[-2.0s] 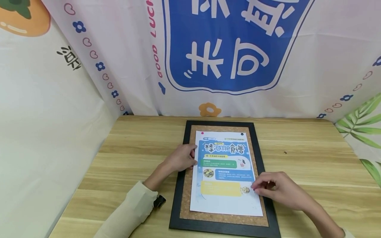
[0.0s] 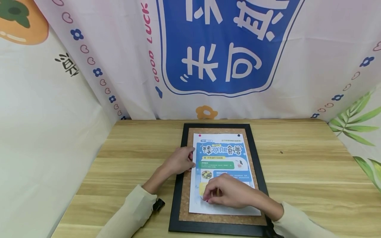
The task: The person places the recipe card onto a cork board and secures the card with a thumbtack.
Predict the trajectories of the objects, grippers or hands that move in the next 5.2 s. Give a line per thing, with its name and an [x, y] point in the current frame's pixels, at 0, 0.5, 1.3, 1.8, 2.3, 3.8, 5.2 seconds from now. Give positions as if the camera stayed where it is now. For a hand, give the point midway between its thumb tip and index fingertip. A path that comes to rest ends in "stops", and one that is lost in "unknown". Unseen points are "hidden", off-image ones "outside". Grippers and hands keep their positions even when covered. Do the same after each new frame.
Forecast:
pink thumbtack: [207, 200] [199, 204] [195, 201] hidden hidden [195, 199] [195, 199]
right hand: [200, 202] [193, 205] [189, 203] [189, 200] [189, 199] [195, 194] [228, 176]

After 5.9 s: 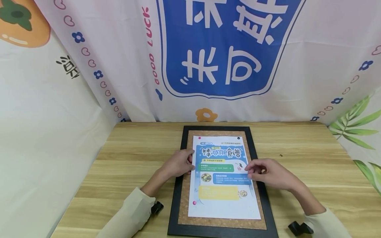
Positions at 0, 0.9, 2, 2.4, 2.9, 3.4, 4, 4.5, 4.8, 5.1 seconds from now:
dark blue thumbtack: [281, 155] [281, 155] [281, 155] [281, 155] [281, 155] [281, 155] [279, 155] [278, 160] [276, 164] [274, 167]
right hand: [241, 173] [260, 164] [277, 157] [278, 153] [276, 152] [274, 153] [272, 155] [271, 159] [270, 163] [267, 166]

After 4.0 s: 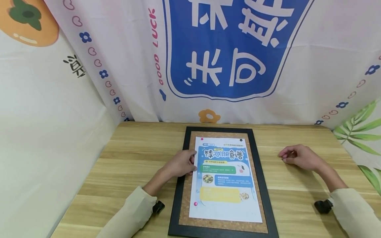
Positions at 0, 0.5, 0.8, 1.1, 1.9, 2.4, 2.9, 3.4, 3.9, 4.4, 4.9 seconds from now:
dark blue thumbtack: [282, 159] [281, 163] [279, 167] [276, 170] [267, 186] [264, 193] [263, 198] [260, 204] [257, 207] [254, 211] [254, 212]
right hand: [275, 158] [274, 162] [272, 166] [269, 169] [260, 185] [257, 191] [255, 197] [252, 202] [250, 206] [246, 209] [245, 210]

